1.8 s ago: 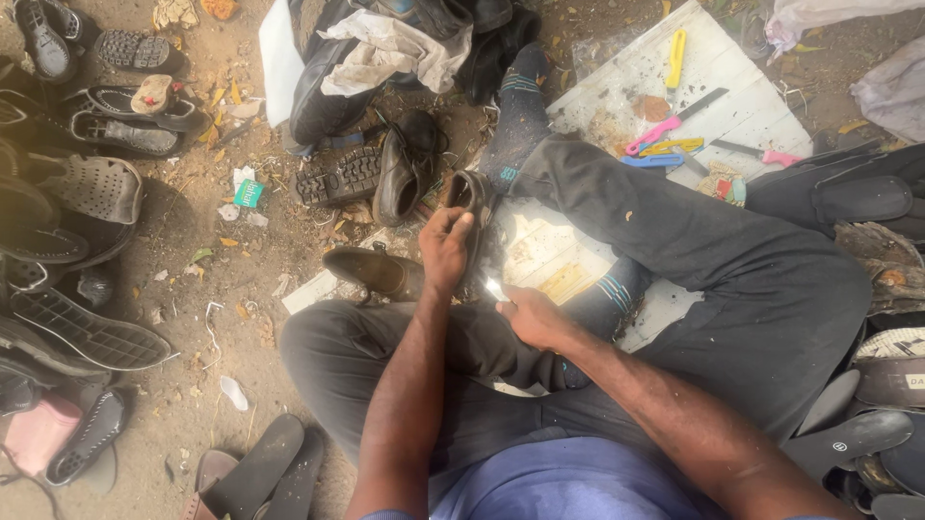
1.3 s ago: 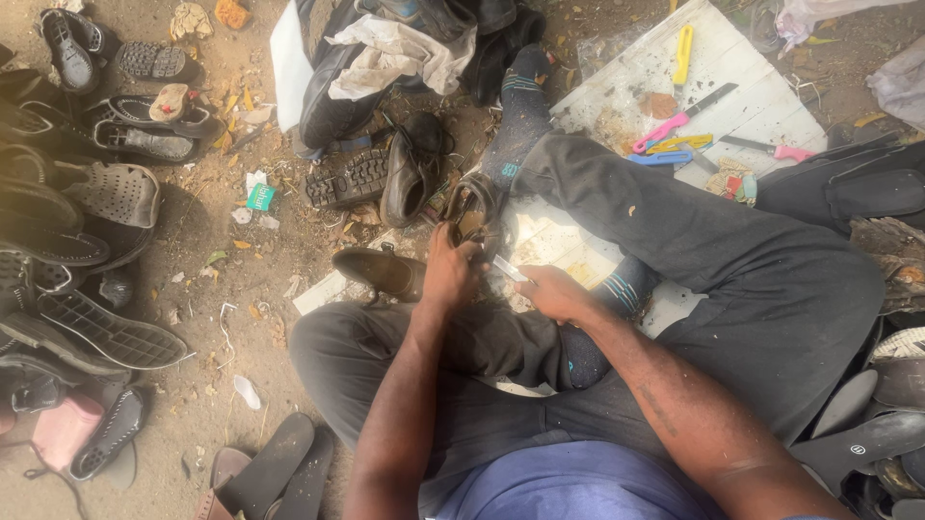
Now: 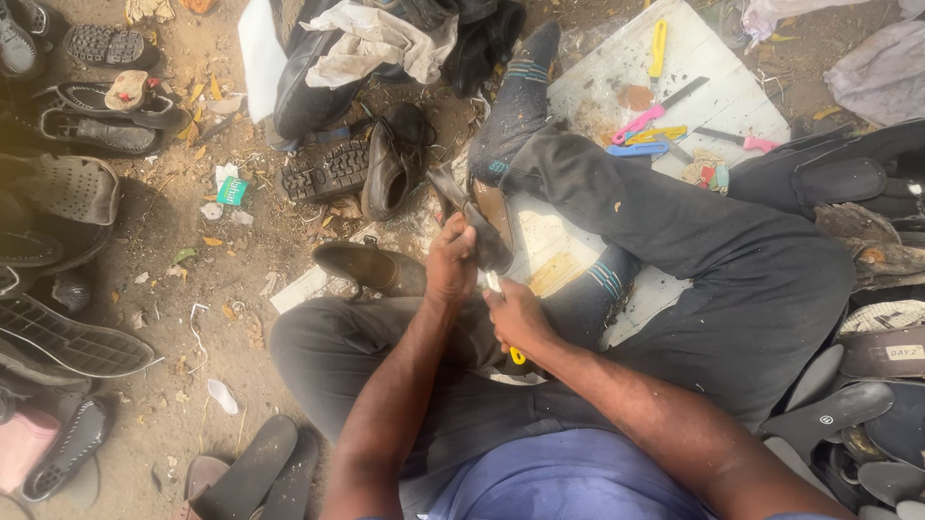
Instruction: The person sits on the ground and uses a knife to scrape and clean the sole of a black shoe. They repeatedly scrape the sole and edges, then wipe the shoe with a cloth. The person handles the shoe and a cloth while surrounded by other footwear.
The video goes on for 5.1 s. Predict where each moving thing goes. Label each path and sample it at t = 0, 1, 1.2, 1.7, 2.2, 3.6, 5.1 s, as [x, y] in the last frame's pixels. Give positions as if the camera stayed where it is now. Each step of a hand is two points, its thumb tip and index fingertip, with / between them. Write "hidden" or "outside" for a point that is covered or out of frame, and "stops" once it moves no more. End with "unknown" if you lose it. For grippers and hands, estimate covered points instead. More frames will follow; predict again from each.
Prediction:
yellow-handled knife: [497, 293] [472, 230] [475, 256] [492, 265] [489, 265] [519, 259] [499, 232]
dark brown strapped sandal: [477, 224] [460, 220] [461, 224] [462, 230] [457, 233] [443, 223] [477, 207]
left hand: [472, 230]/[476, 230] [460, 241]/[450, 246] [453, 246]/[445, 252] [457, 250]/[451, 260] [449, 256]/[445, 264] [437, 235]/[431, 242] [468, 217]/[446, 223]
right hand: [484, 292]/[487, 301] [484, 260]/[472, 230] [498, 281]/[481, 247] [507, 279]/[490, 249] [503, 276]/[483, 248] [526, 272]/[513, 242] [519, 262]/[506, 231]

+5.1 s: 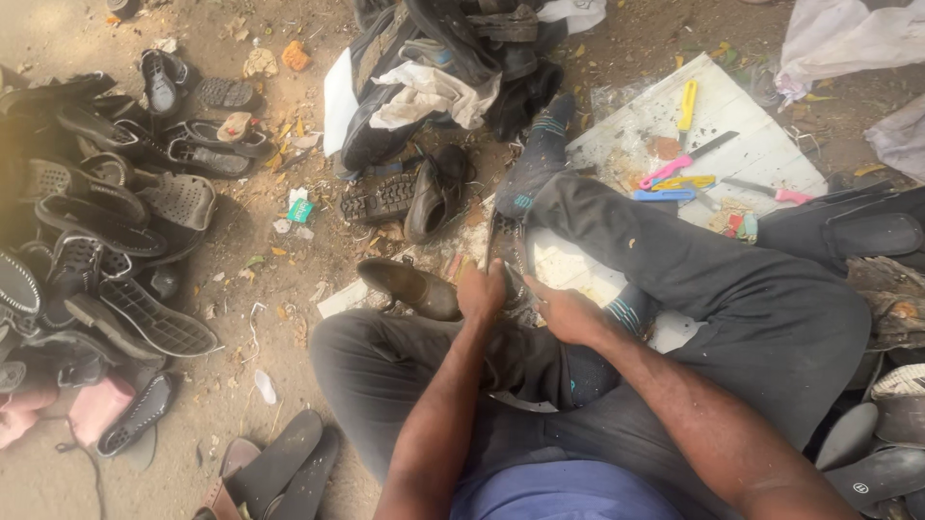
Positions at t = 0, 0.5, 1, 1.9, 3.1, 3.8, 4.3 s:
yellow-handled knife: [525, 277] [541, 268] [531, 271] [529, 262] [548, 258] [537, 223] [533, 242]
dark brown strapped sandal: [506, 251] [319, 222] hidden hidden hidden hidden hidden
brown leather sandal: [409, 286] [409, 286] [415, 288] [467, 253] [468, 246] [469, 235] [473, 238]
left hand: [496, 259]/[475, 263] [305, 253]/[322, 277] [388, 285]/[380, 285] [488, 268]/[485, 263] [486, 263]/[483, 261] [487, 260]/[484, 259] [488, 257]/[483, 254]
right hand: [540, 308]/[531, 277] [550, 292]/[545, 258] [536, 290]/[529, 254] [533, 289]/[535, 290] [557, 249]/[552, 242] [532, 193]/[532, 226] [534, 215]/[539, 246]

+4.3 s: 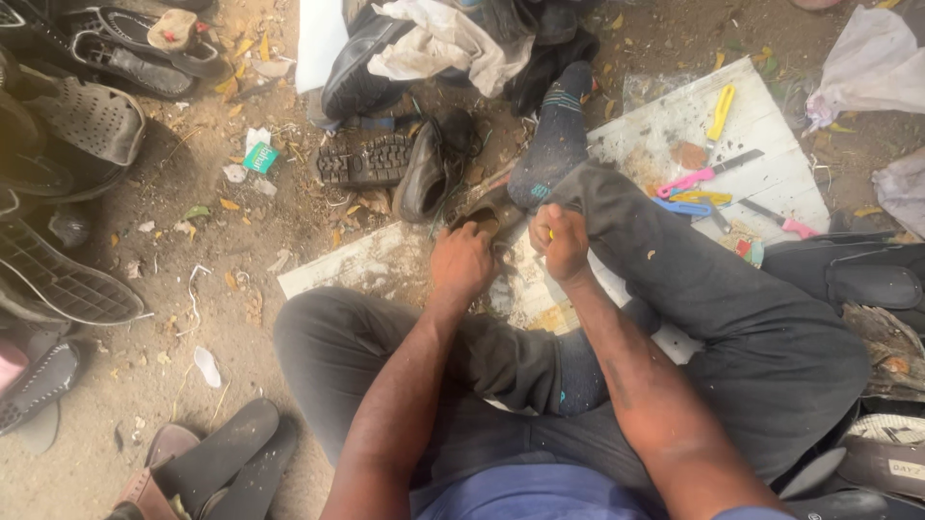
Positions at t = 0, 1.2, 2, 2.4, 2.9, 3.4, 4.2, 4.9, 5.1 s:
yellow-handled knife: [549, 235] [566, 255] [549, 272] [555, 239] [516, 251] [499, 253] [499, 276] [492, 313] [500, 293]
left hand: [490, 242]/[484, 237] [540, 276]/[534, 284] [512, 267]/[522, 269] [506, 237]/[494, 225] [484, 245]/[479, 240] stops
right hand: [556, 206]/[553, 240] [628, 180]/[603, 223] [554, 291]/[553, 273] [568, 264]/[559, 264] [531, 272]/[530, 254] [516, 283]/[518, 264] [507, 285]/[499, 295] [489, 313]/[491, 310] [500, 293]/[502, 303]

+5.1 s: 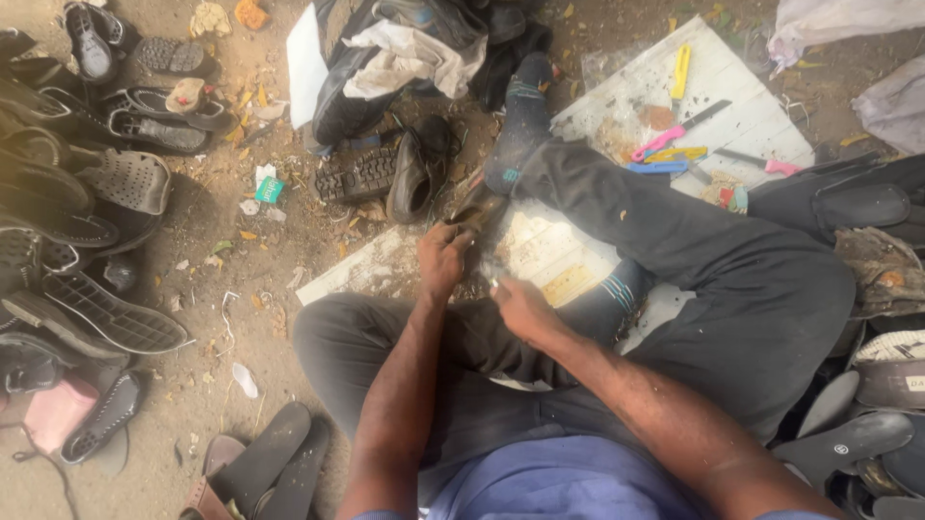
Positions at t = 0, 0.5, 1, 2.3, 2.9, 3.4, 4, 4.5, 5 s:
yellow-handled knife: [494, 282] [504, 283] [515, 304] [558, 302] [517, 282] [521, 300] [480, 221] [485, 251] [486, 262]
brown leather sandal: [474, 222] [477, 218] [486, 220] [513, 223] [516, 228] [513, 229] [479, 215] [472, 219] [463, 215]
left hand: [468, 241]/[468, 234] [487, 231]/[484, 230] [494, 226]/[498, 236] [516, 250]/[514, 245] [525, 246]/[519, 237] [501, 258]/[510, 245] [472, 219]/[466, 215] [469, 219]/[463, 213] [459, 216]/[458, 209]
right hand: [494, 281]/[499, 291] [505, 291]/[505, 283] [511, 312]/[513, 304] [562, 328]/[551, 330] [507, 284]/[503, 291] [512, 307]/[511, 318] [487, 234]/[496, 239] [483, 256]/[489, 257] [484, 269]/[488, 265]

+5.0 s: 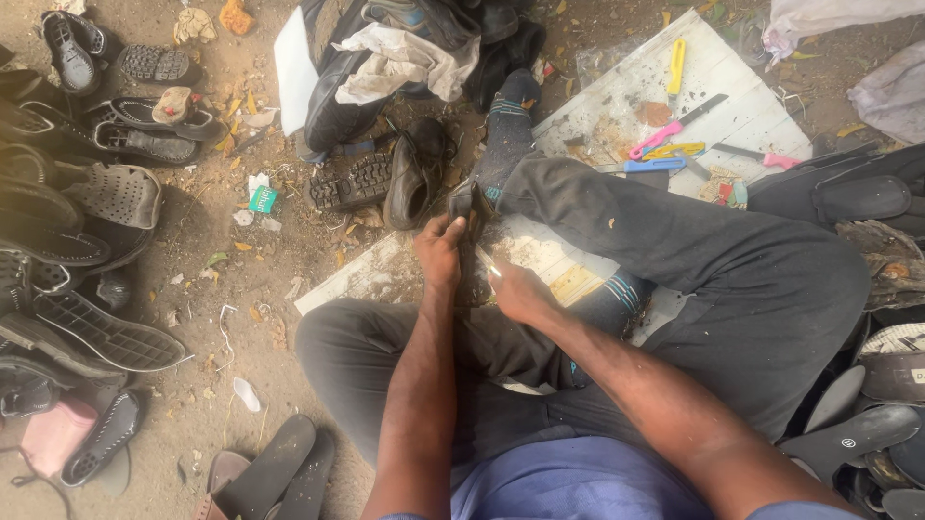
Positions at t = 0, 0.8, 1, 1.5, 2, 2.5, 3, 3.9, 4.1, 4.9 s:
yellow-handled knife: [490, 266] [501, 274] [511, 252] [507, 262] [497, 272] [486, 291] [493, 321] [460, 235] [461, 252] [471, 280]
brown leather sandal: [465, 220] [468, 220] [467, 208] [463, 201] [465, 201] [461, 209] [457, 219] [455, 214] [453, 215] [459, 228]
left hand: [462, 220]/[460, 213] [477, 265]/[471, 258] [491, 243]/[485, 239] [480, 239]/[475, 238] [481, 238]/[480, 242] [455, 222]/[461, 225] [452, 234]/[449, 241] [441, 243]/[438, 236] [441, 244]/[437, 239] [431, 248]/[428, 249]
right hand: [488, 273]/[492, 268] [503, 281]/[510, 285] [512, 257]/[515, 250] [513, 272]/[521, 280] [494, 278]/[500, 293] [478, 300]/[481, 309] [489, 336]/[489, 339] [464, 244]/[460, 222] [477, 263]/[470, 239] [483, 280]/[475, 268]

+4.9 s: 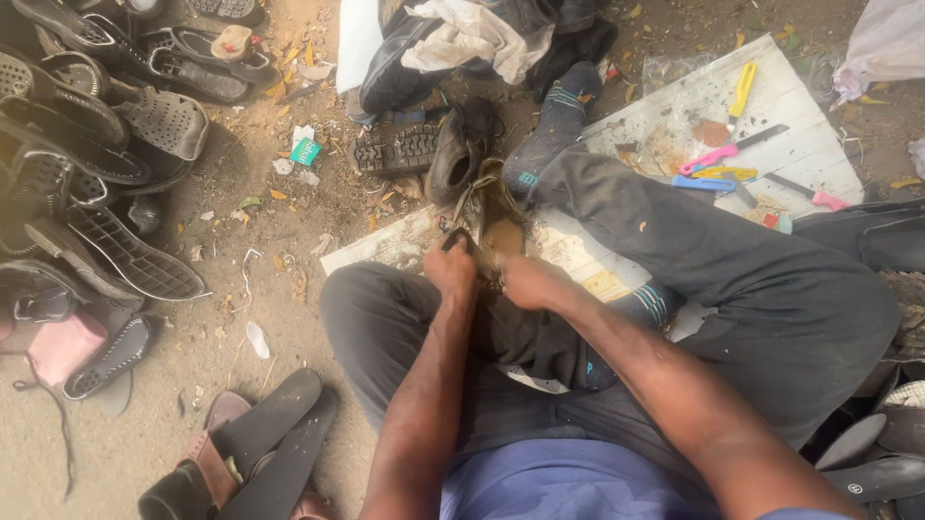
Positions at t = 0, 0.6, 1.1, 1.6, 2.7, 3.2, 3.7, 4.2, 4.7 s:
yellow-handled knife: [499, 274] [507, 311] [532, 291] [519, 251] [504, 254] [516, 241] [547, 209] [531, 221] [534, 210]
brown leather sandal: [493, 221] [459, 224] [483, 204] [484, 199] [484, 217] [483, 222] [223, 86] hidden hidden
dusty black lace-up shoe: [460, 150] [460, 150] [460, 150] [460, 150] [460, 150] [460, 150] [460, 150] [456, 149] [472, 196]
left hand: [462, 236]/[458, 237] [417, 228]/[417, 233] [489, 226]/[467, 224] [479, 226]/[469, 217] outside [481, 248]/[452, 243] [240, 138]/[238, 135] [452, 187]/[448, 174] [467, 223]/[467, 222]
right hand: [512, 276]/[504, 264] [527, 334]/[516, 309] [542, 303]/[538, 278] [527, 270]/[522, 242] [520, 283]/[517, 255] [522, 260]/[521, 233] [549, 235]/[552, 207] [537, 245]/[540, 217] [539, 238]/[541, 206]

